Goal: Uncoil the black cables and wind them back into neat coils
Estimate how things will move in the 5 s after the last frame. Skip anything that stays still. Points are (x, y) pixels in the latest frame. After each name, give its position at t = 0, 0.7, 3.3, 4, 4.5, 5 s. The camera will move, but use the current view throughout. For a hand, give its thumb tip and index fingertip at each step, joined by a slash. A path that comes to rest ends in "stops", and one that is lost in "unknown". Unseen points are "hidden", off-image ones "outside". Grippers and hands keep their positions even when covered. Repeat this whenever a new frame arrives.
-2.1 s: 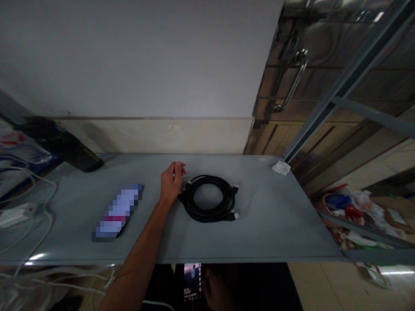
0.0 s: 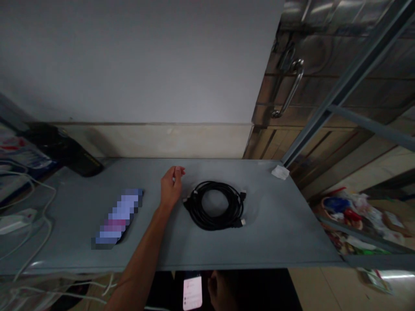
black HDMI cable: (215, 204) (215, 204) (180, 99) (182, 177) (175, 176) (176, 167)
left hand: (179, 167)/(185, 171) (203, 182)/(202, 185) (190, 173)/(196, 169) (189, 174)/(189, 176) unknown
right hand: (205, 275)/(207, 279) (217, 287)/(217, 292) (201, 27)/(198, 89) (179, 170)/(189, 178) (176, 203)/(176, 197) (180, 177)/(178, 173)

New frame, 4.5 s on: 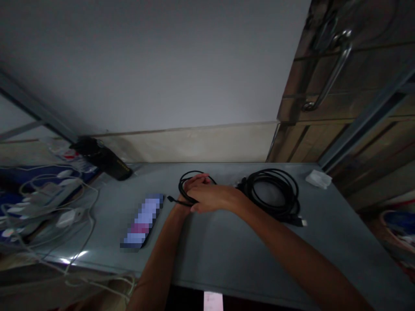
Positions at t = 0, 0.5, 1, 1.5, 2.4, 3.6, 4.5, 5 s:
black HDMI cable: (191, 185) (193, 174) (200, 178) (225, 150) (229, 154) (201, 181) stops
right hand: (193, 211)/(194, 204) (197, 184)/(195, 179) (210, 148)/(214, 160) (387, 33)/(331, 76) outside/(383, 54) (232, 203)/(229, 191) (261, 197)/(257, 194) (274, 178)/(269, 178)

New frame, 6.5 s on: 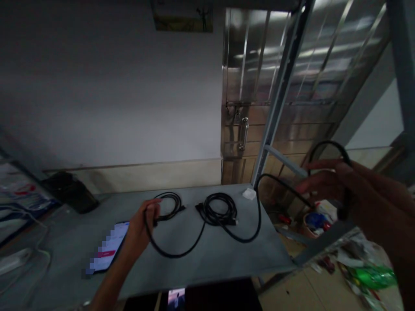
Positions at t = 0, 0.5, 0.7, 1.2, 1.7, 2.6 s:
black HDMI cable: (224, 229) (212, 245) (205, 249) (188, 261) (188, 261) (171, 230)
left hand: (154, 205)/(160, 202) (113, 203)/(124, 205) unknown

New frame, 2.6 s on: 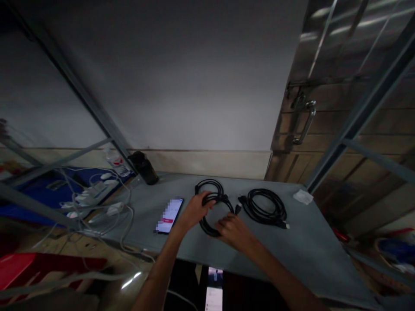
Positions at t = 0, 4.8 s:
black HDMI cable: (217, 214) (223, 207)
left hand: (214, 201)/(215, 197) (268, 224)/(270, 219)

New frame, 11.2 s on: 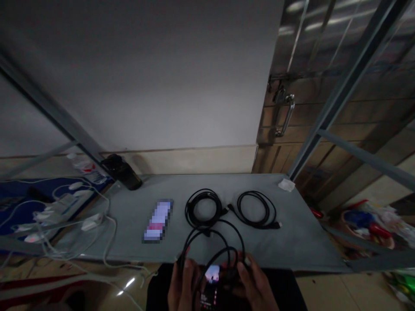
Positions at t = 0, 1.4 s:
black HDMI cable: (213, 244) (205, 205)
black HDMI cable: (256, 210) (265, 224)
left hand: (188, 260)/(189, 253) (209, 225)/(209, 208)
right hand: (237, 260)/(234, 252) (255, 241)/(259, 239)

